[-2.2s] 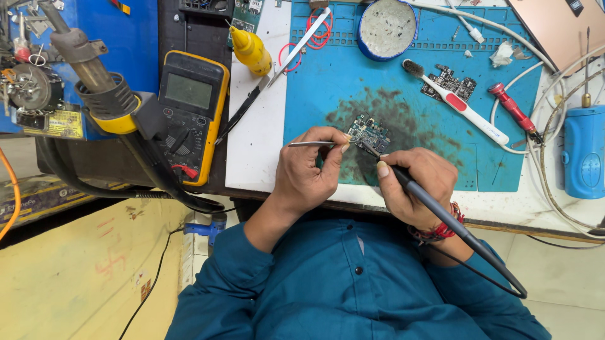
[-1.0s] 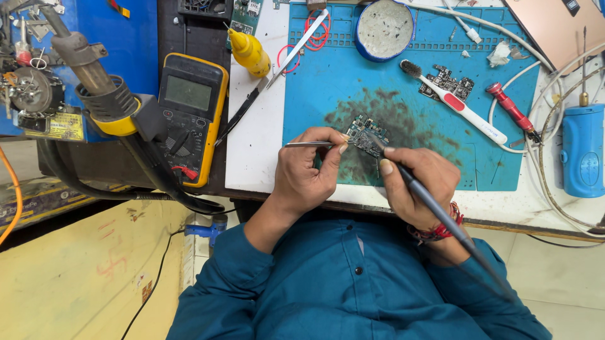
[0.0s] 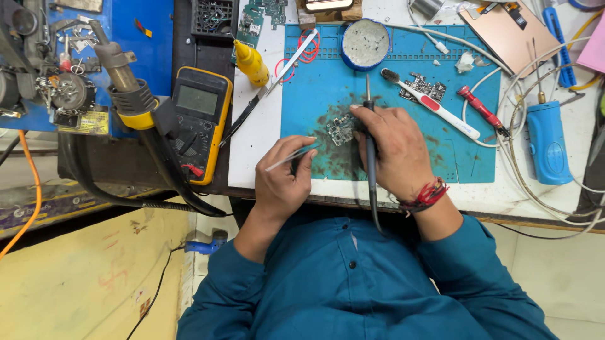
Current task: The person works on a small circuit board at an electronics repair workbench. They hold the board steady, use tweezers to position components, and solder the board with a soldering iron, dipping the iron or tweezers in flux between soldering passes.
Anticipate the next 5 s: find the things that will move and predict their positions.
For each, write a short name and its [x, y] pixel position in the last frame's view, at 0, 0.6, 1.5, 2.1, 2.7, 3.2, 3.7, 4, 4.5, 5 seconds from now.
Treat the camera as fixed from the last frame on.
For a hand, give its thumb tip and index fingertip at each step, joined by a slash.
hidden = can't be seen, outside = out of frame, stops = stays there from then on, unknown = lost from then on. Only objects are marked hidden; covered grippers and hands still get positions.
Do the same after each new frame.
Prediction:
metal tweezers: [290, 157] [297, 131] [306, 139] stops
grey soldering iron: [371, 154] [440, 170] [430, 178] [426, 176] stops
left hand: [314, 149]/[310, 138] [330, 131]/[327, 122] [335, 140]/[330, 135] stops
right hand: [359, 136]/[357, 107] [394, 145]/[394, 135] [378, 151]/[381, 153] stops

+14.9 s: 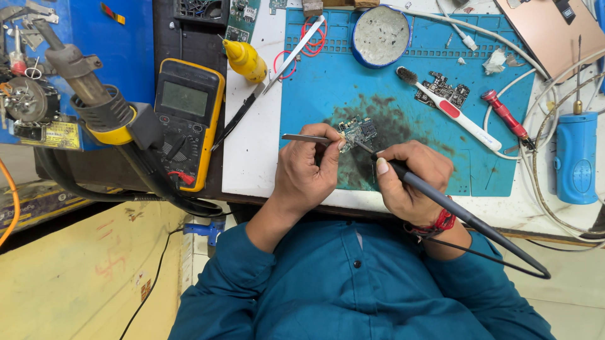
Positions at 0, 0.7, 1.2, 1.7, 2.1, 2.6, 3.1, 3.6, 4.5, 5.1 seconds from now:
grey soldering iron: [433, 194] [432, 191] [431, 191] [431, 190] [430, 192] [430, 192] [418, 182] [431, 192] stops
right hand: [380, 158]/[383, 156] [380, 157]/[383, 155] [379, 157]/[382, 154] [379, 157]/[381, 154] [378, 157]/[381, 155] [378, 157]/[381, 155] [381, 149]/[396, 136] [384, 160]/[385, 157] stops

